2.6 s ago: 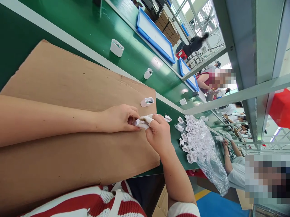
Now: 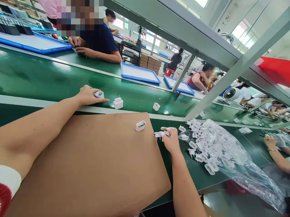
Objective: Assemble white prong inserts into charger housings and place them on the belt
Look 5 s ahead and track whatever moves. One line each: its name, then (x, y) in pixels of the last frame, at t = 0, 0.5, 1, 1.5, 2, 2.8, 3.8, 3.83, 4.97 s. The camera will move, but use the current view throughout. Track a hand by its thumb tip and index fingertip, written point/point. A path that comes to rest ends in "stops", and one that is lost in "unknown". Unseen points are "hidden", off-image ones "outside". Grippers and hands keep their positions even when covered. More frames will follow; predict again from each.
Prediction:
white charger housing: hidden hidden hidden (152, 145) (152, 162) (134, 166) (126, 165) (128, 166) (56, 100)
white charger housing: (99, 95) (147, 100) (155, 105) (148, 117) (137, 136) (134, 136) stops
white charger housing: (156, 107) (156, 107) (150, 119) (145, 130) (144, 128) stops
white prong insert: (166, 133) (162, 134) (167, 133) (174, 132) (164, 135) (141, 160) (135, 159) (136, 160) (52, 94)
white prong insert: hidden hidden hidden hidden hidden (171, 139) (171, 139) (171, 139) (165, 137)
left hand: (106, 95)/(98, 92) (148, 106)/(146, 100) (156, 111)/(154, 108) (150, 146)/(149, 140) (149, 156)/(149, 149) (146, 160)/(144, 157) (145, 160)/(146, 158) (145, 161)/(145, 159) (141, 123)/(136, 122)

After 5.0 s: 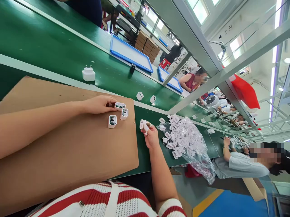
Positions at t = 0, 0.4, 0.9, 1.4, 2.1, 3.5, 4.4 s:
white charger housing: (120, 106) (125, 135) (115, 135) (113, 135) (107, 104) outside outside
white charger housing: (140, 96) (140, 96) (140, 96) (140, 96) (140, 96) (118, 136) (113, 135)
white prong insert: (143, 125) (139, 125) (115, 133) (112, 133) (109, 102) outside outside
white prong insert: hidden hidden hidden hidden (161, 121) (138, 125) (122, 134)
left hand: (121, 108)/(118, 106) (121, 139)/(122, 137) (120, 138)/(120, 138) (120, 138)/(116, 141) (110, 107)/(112, 100) (125, 140)/(124, 136) (123, 139)/(120, 141)
right hand: (143, 124)/(143, 122) (139, 127)/(141, 121) (125, 136)/(121, 135) (126, 136)/(124, 141) (161, 118)/(164, 115) (136, 125)/(138, 120) (130, 136)/(121, 132)

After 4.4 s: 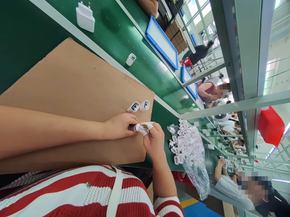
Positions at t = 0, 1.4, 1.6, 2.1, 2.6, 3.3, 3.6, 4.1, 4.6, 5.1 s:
white charger housing: (136, 127) (142, 94) (131, 58) (134, 56) (134, 56) (134, 56) (134, 56) hidden hidden hidden
white charger housing: (131, 59) (131, 59) (131, 59) (103, 20) (152, 106) (139, 135) (139, 132) (140, 132) (139, 131) (138, 129)
white prong insert: (141, 127) (147, 92) (135, 57) (138, 50) (138, 50) (138, 50) (138, 50) hidden hidden hidden
white prong insert: hidden hidden hidden hidden hidden hidden hidden (182, 123) (172, 122) (154, 127)
left hand: (139, 132)/(135, 132) (140, 95)/(134, 88) (133, 59)/(126, 58) (127, 27)/(111, 37) (143, 109)/(141, 104) (137, 136)/(137, 132) (137, 135)/(137, 130) (137, 135)/(137, 131) (137, 135)/(137, 131) (137, 132)/(136, 128)
right hand: (146, 131)/(140, 125) (174, 131)/(174, 127) (171, 132)/(174, 128) (174, 134)/(175, 131) (178, 142)/(176, 138) (187, 158)/(186, 155) (176, 145)/(175, 143) (182, 124)/(187, 121) (169, 122)/(171, 119) (155, 130)/(155, 121)

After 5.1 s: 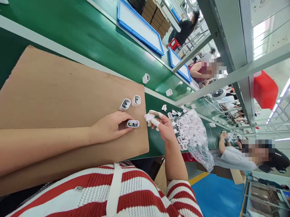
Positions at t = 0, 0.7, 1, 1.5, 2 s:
white prong insert: (149, 118) (136, 122) (134, 123) stops
right hand: (150, 121)/(149, 113) (137, 123)/(134, 118) (136, 123)/(133, 121) (136, 122)/(133, 121) (138, 123)/(134, 123)

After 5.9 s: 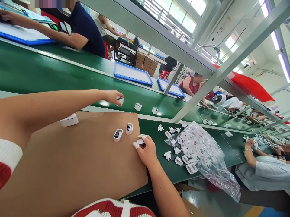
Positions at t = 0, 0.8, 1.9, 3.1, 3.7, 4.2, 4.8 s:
white charger housing: hidden hidden (123, 163) (116, 157) stops
white charger housing: (120, 100) hidden (104, 144) stops
white prong insert: (138, 143) (144, 141) (140, 145) (122, 156) (123, 156) (123, 156) (126, 153)
right hand: (135, 144)/(135, 139) (140, 142)/(142, 137) (142, 141)/(142, 138) (133, 157)/(124, 153) (134, 157)/(125, 156) (134, 157)/(126, 158) (134, 155)/(131, 159)

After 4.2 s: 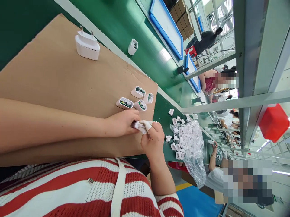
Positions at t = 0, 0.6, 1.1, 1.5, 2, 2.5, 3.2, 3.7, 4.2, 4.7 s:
white charger housing: (137, 125) (139, 125) (141, 111) outside outside hidden hidden hidden hidden hidden
white charger housing: (133, 47) (133, 47) (133, 47) (133, 47) outside (128, 75) (141, 122) (141, 121) (146, 45) (115, 18)
white prong insert: (141, 126) (142, 124) (148, 112) outside outside outside outside outside outside hidden
white prong insert: hidden hidden (173, 114) (167, 113) (164, 115) (160, 116) (145, 122) (143, 121) (148, 44) (117, 8)
left hand: (141, 129)/(134, 129) (143, 129)/(134, 127) (139, 108)/(135, 101) outside (121, 10)/outside unknown
right hand: (147, 130)/(139, 128) (144, 127)/(140, 129) (169, 116)/(171, 111) (168, 116)/(167, 111) (165, 115)/(163, 112) (161, 118)/(159, 114) (150, 130)/(143, 125) (146, 125)/(143, 121) (167, 136)/(167, 133) (166, 133)/(166, 129)

